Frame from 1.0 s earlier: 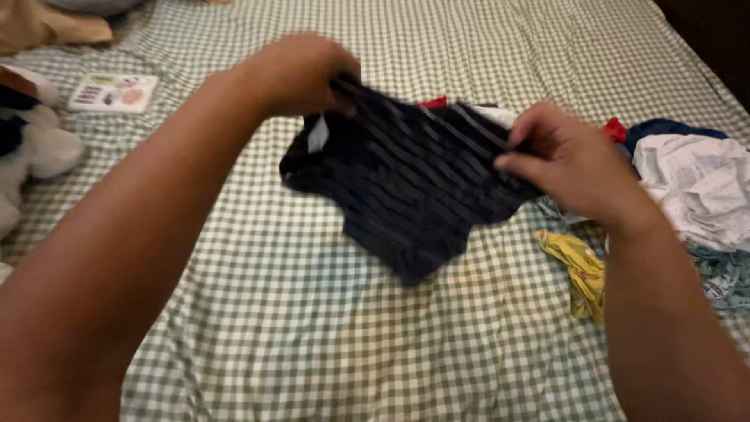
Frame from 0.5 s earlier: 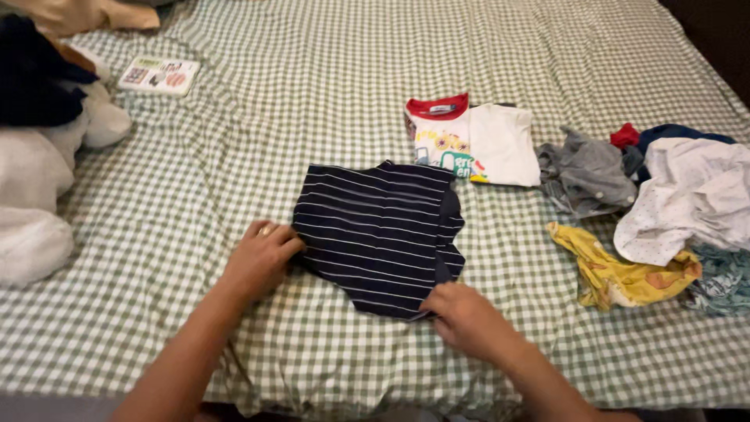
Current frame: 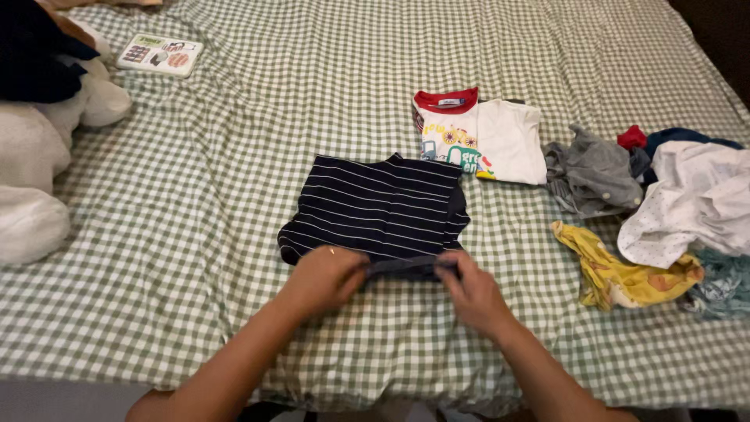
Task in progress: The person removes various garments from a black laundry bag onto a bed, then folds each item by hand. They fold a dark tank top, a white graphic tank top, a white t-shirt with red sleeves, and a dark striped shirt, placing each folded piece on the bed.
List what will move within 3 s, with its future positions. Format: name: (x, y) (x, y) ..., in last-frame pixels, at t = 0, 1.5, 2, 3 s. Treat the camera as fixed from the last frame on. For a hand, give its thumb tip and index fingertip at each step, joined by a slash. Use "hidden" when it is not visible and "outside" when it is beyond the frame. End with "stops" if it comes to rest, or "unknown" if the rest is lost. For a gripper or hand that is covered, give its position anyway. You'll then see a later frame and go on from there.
dark navy striped shirt: (377, 218) (386, 204) (384, 211) (374, 220)
left hand: (366, 274)/(370, 259) (340, 169)/(335, 150) (325, 172)/(337, 167) (395, 250)/(395, 218)
right hand: (440, 269)/(438, 260) (443, 174)/(454, 159) (453, 181)/(451, 170) (427, 238)/(433, 204)

